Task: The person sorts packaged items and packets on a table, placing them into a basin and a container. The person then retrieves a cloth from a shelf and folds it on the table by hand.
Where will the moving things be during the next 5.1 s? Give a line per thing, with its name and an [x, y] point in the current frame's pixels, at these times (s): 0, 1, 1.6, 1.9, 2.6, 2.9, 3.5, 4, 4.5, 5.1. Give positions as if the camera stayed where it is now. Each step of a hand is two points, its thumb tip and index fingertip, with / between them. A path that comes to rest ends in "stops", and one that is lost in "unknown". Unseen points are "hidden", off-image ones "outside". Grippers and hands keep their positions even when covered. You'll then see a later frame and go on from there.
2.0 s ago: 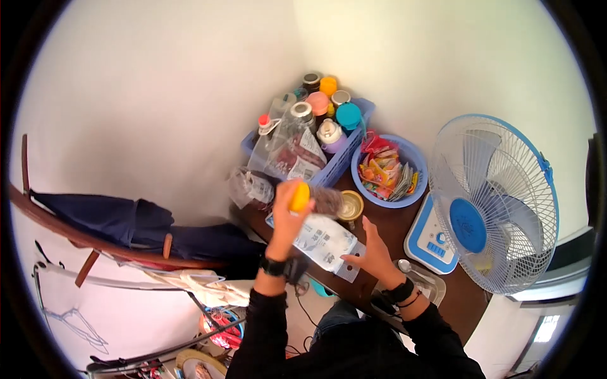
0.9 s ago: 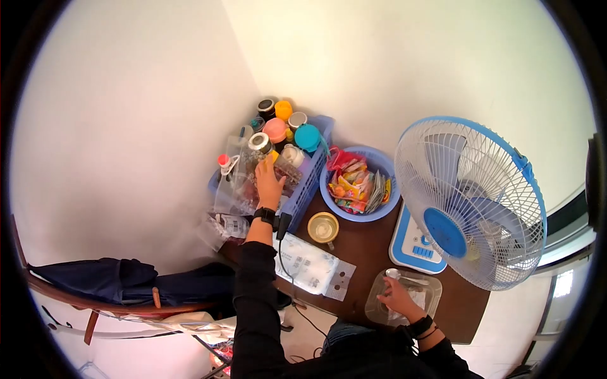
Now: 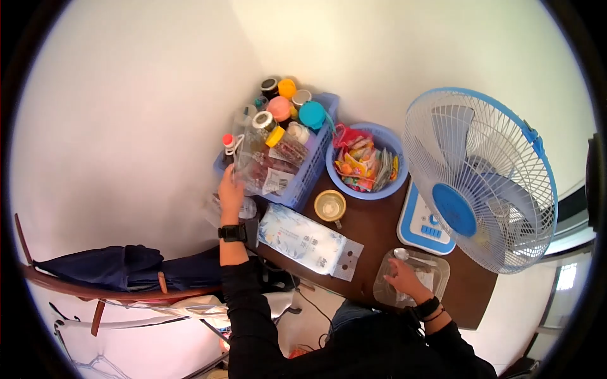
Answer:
yellowish glass mug: [330, 206] [333, 203] [323, 194] stops
clear plastic container: [412, 280] [412, 280] [412, 280] [412, 280] [412, 279] [410, 279] [397, 277] stops
clear food packet with white label: [416, 285] [418, 281] [415, 281] [414, 283] [400, 280] stops
left hand: [240, 178]/[232, 166] [346, 209]/[322, 190] [329, 207]/[322, 178] [328, 209]/[327, 178] [288, 260]/[282, 264] [292, 258]/[284, 259] [363, 293]/[361, 276] [358, 278]/[355, 272] [409, 324]/[397, 331] [338, 310]/[338, 316]
right hand: [387, 278]/[391, 262] [401, 283]/[406, 271] [429, 284]/[434, 275] [433, 286]/[439, 277] [443, 286]/[452, 277] [441, 285]/[445, 282] [425, 286]/[431, 281] [437, 293]/[440, 292] [481, 298]/[483, 297] [486, 268]/[491, 263]

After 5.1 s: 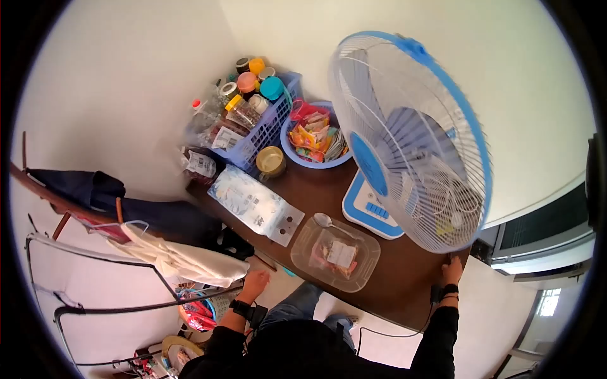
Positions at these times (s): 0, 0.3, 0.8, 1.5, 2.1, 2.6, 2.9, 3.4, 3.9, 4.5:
thin metal tongs: [450, 257] [424, 266] [294, 196] [324, 105] [350, 107] hidden hidden hidden hidden hidden
left hand: [267, 273]/[268, 280] [266, 241]/[268, 242] [301, 198]/[307, 201] [330, 105]/[332, 111] [349, 110]/[349, 111] [344, 119]/[345, 119] [301, 107]/[303, 110] [305, 290]/[314, 279] outside [437, 376]/[441, 373]
right hand: [447, 266]/[453, 260] [421, 284]/[425, 279] [308, 222]/[312, 207] [354, 263]/[367, 251] [359, 269]/[369, 259] [358, 271]/[368, 261] [357, 265]/[358, 268] [362, 282]/[335, 274] outside outside

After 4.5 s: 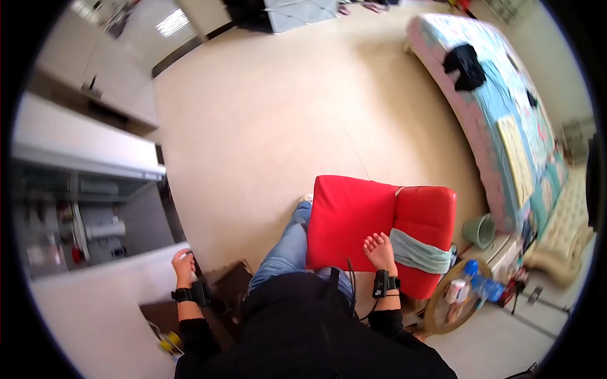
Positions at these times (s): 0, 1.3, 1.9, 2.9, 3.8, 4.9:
left hand: [190, 256]/[188, 249] [193, 162]/[194, 167] [211, 121]/[211, 124] outside outside outside
right hand: [383, 237]/[376, 240] [345, 200]/[344, 199] [373, 115]/[371, 117] [418, 5]/[418, 4] outside outside

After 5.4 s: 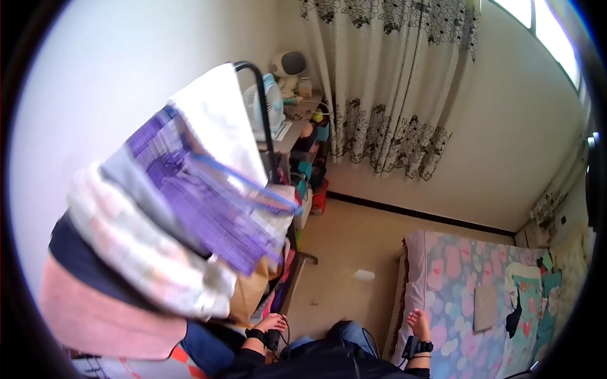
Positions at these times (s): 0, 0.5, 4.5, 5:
left hand: [282, 319]/[285, 319] [325, 232]/[324, 229] unknown
right hand: [417, 310]/[414, 310] [377, 171]/[377, 172] [309, 103]/[304, 104] [316, 103]/[309, 107]

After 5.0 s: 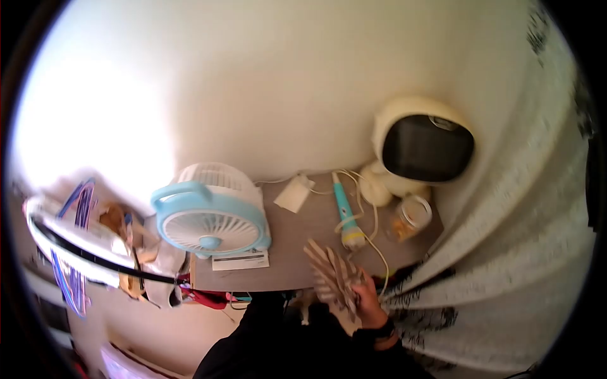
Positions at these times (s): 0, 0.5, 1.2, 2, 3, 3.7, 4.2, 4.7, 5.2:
brown striped cloth: [334, 275] [259, 331] outside [102, 370] [62, 329] hidden hidden hidden hidden
right hand: [351, 284]/[347, 267] [265, 334]/[257, 333] outside [94, 365]/[97, 368] unknown

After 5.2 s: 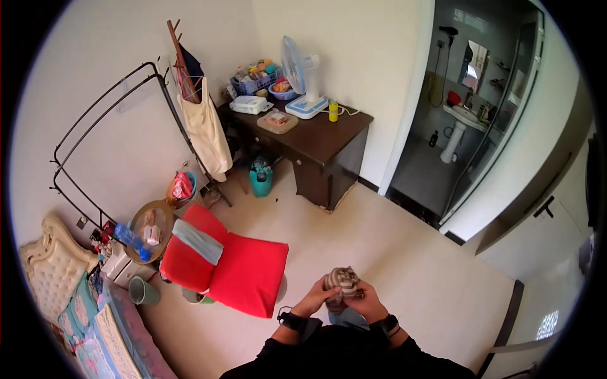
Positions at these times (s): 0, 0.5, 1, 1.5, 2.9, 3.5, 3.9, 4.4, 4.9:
brown striped cloth: [341, 283] [328, 195] [338, 136] [334, 140] [317, 135] [315, 143] [323, 139] stops
left hand: [338, 288]/[338, 275] [301, 193]/[306, 193] [316, 129]/[322, 131] [308, 152]/[307, 152] [305, 147]/[301, 143] [310, 156]/[309, 153] [314, 157]/[317, 155] [325, 147]/[320, 142] [319, 151]/[313, 146]
right hand: [344, 296]/[346, 285] [357, 186]/[354, 186] [363, 126]/[359, 127] [353, 140]/[356, 137] [344, 133]/[343, 127] [330, 137]/[334, 135] [336, 129]/[337, 126] [327, 140]/[324, 135] [323, 144]/[319, 139]

